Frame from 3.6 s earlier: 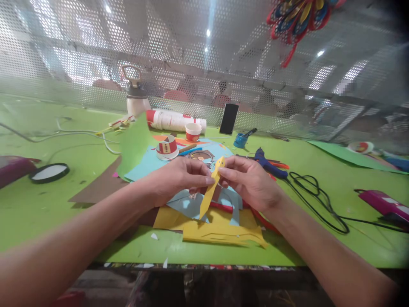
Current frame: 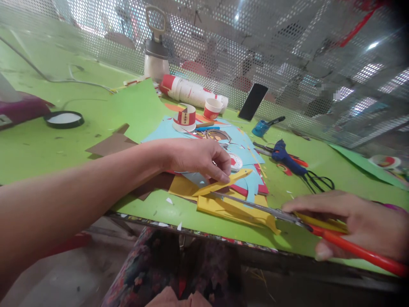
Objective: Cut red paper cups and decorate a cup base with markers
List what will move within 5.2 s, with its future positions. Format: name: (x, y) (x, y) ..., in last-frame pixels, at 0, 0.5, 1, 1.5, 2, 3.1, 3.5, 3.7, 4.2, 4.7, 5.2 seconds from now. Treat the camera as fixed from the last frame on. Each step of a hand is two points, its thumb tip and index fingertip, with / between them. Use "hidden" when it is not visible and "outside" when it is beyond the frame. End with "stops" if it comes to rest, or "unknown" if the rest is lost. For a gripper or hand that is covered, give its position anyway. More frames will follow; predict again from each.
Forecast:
yellow paper strip cutout: (223, 182) (226, 162) (223, 140) (223, 139) (224, 139) (227, 140) (226, 140) (226, 141) (227, 143) (222, 134) (228, 144)
large red and yellow handled scissors: (299, 223) (297, 216) (295, 206) (286, 199) (286, 200) (282, 201) (283, 200) (283, 200) (284, 206) (289, 201) (294, 196)
left hand: (231, 183)/(224, 184) (233, 159)/(228, 160) (223, 138)/(218, 135) (222, 139)/(217, 135) (224, 142)/(217, 137) (227, 145)/(219, 138) (227, 145)/(220, 139) (227, 146)/(220, 140) (226, 146)/(220, 141) (223, 137)/(226, 134) (229, 144)/(226, 130)

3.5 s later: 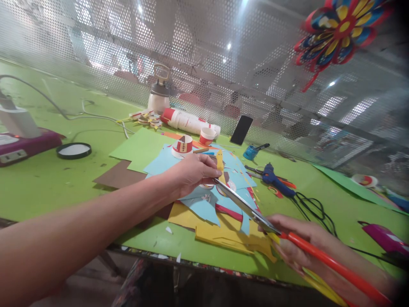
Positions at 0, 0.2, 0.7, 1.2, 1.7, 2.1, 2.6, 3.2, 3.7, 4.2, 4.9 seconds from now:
yellow paper strip cutout: (220, 169) (221, 169) (221, 171) (217, 163) (223, 172) (225, 174) (226, 173) (229, 175) (233, 169) (234, 167) (228, 174)
large red and yellow handled scissors: (270, 227) (270, 227) (272, 233) (276, 227) (279, 223) stops
white cup base with yellow tabs: (208, 185) (208, 185) (208, 185) (208, 185) (208, 185) (208, 185) (208, 185) (208, 185) (214, 175) (214, 173) (219, 173)
left hand: (221, 172)/(216, 168) (221, 173)/(215, 169) (221, 173)/(215, 170) (218, 166)/(220, 163) (223, 172)/(220, 159) (227, 175)/(222, 161) (215, 166)/(217, 160) (198, 177)/(197, 179) (205, 170)/(206, 168) (210, 172)/(210, 166) (222, 179)/(223, 170)
right hand: (267, 238)/(255, 230) (268, 236)/(255, 228) (270, 252)/(253, 236) unknown

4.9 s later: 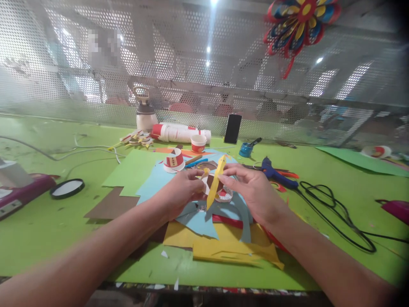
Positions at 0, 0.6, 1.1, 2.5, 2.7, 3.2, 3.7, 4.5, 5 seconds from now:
yellow paper strip cutout: (215, 183) (215, 185) (215, 186) (216, 196) (215, 194) (213, 191) (198, 178) (208, 204) (211, 201)
cup base decorated with red hexagon: (223, 194) (223, 194) (223, 194) (223, 194) (223, 194) (223, 194) (223, 192) (214, 186) (217, 182)
white cup base with yellow tabs: (208, 183) (209, 185) (209, 187) (212, 189) (210, 188) (209, 186) (200, 177) (202, 190) (205, 188)
left hand: (212, 188)/(213, 178) (215, 184)/(216, 178) (219, 181)/(214, 179) (227, 193)/(220, 185) (225, 191)/(217, 185) (222, 184)/(213, 183) (202, 172)/(202, 173) (216, 187)/(210, 182) (212, 186)/(214, 184)
right hand: (219, 177)/(219, 180) (220, 178)/(219, 182) (218, 179)/(218, 183) (218, 174)/(219, 178) (221, 168)/(221, 178) (228, 161)/(226, 177) (220, 203)/(212, 180) (211, 198)/(207, 175) (217, 194)/(211, 172)

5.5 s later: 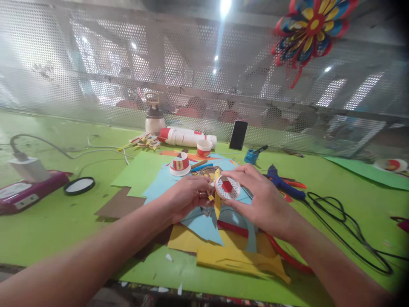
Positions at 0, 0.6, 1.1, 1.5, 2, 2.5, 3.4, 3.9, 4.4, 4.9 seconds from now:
yellow paper strip cutout: (217, 202) (220, 211) (219, 214) (214, 215) (216, 199) (222, 201) stops
cup base decorated with red hexagon: (228, 187) (224, 192) (224, 192) (220, 193) (216, 180) (222, 184) stops
white cup base with yellow tabs: (212, 191) (214, 195) (214, 199) (212, 200) (215, 191) (226, 197) (224, 195) (218, 193) hidden hidden
left hand: (217, 189)/(216, 189) (223, 183)/(224, 190) (226, 191)/(220, 196) unknown
right hand: (226, 197)/(219, 176) (223, 202)/(217, 181) (219, 202)/(216, 181) (216, 206)/(214, 181) (228, 180)/(223, 184) (229, 187)/(229, 188) (235, 186)/(231, 185) (234, 188)/(233, 186) (225, 199)/(221, 171) (222, 197)/(218, 170)

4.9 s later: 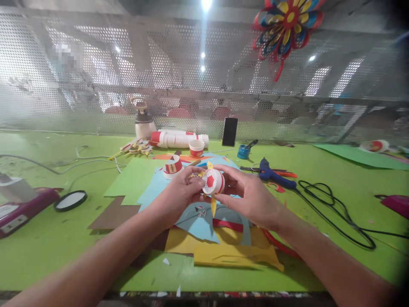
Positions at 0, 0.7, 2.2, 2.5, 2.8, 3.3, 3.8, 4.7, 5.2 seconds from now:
yellow paper strip cutout: (213, 202) (214, 200) (215, 187) (214, 187) (210, 194) (210, 194) (210, 197) (213, 195) (215, 190)
left hand: (212, 180)/(205, 173) (213, 174)/(206, 166) (217, 181)/(216, 170) (218, 183)/(217, 172) (217, 179)/(214, 177) (217, 177)/(211, 177) (221, 178)/(214, 184) (222, 187)/(220, 181) (223, 185)/(225, 183)

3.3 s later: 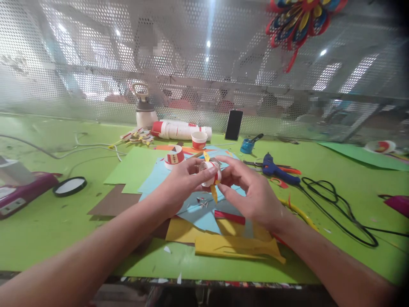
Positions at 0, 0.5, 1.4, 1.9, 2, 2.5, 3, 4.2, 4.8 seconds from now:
yellow paper strip cutout: (214, 185) (214, 188) (218, 186) (220, 181) (220, 180) (220, 180) (221, 183) (226, 182) (226, 183)
cup base decorated with red hexagon: (210, 174) (212, 175) (214, 172) (217, 172) (218, 172) (218, 172) (218, 173) (218, 166) (217, 167)
left hand: (223, 168)/(215, 168) (227, 169)/(219, 175) (228, 177)/(225, 172) (229, 176)/(230, 174) (230, 175)/(231, 174) (231, 176)/(232, 175) (232, 176)/(232, 175) (218, 171)/(211, 159) (224, 172)/(222, 168)
right hand: (221, 187)/(214, 160) (217, 186)/(213, 163) (220, 184)/(215, 162) (221, 183)/(217, 160) (221, 184)/(218, 160) (222, 184)/(220, 161) (223, 185)/(220, 162) (228, 174)/(228, 156) (224, 172)/(225, 157)

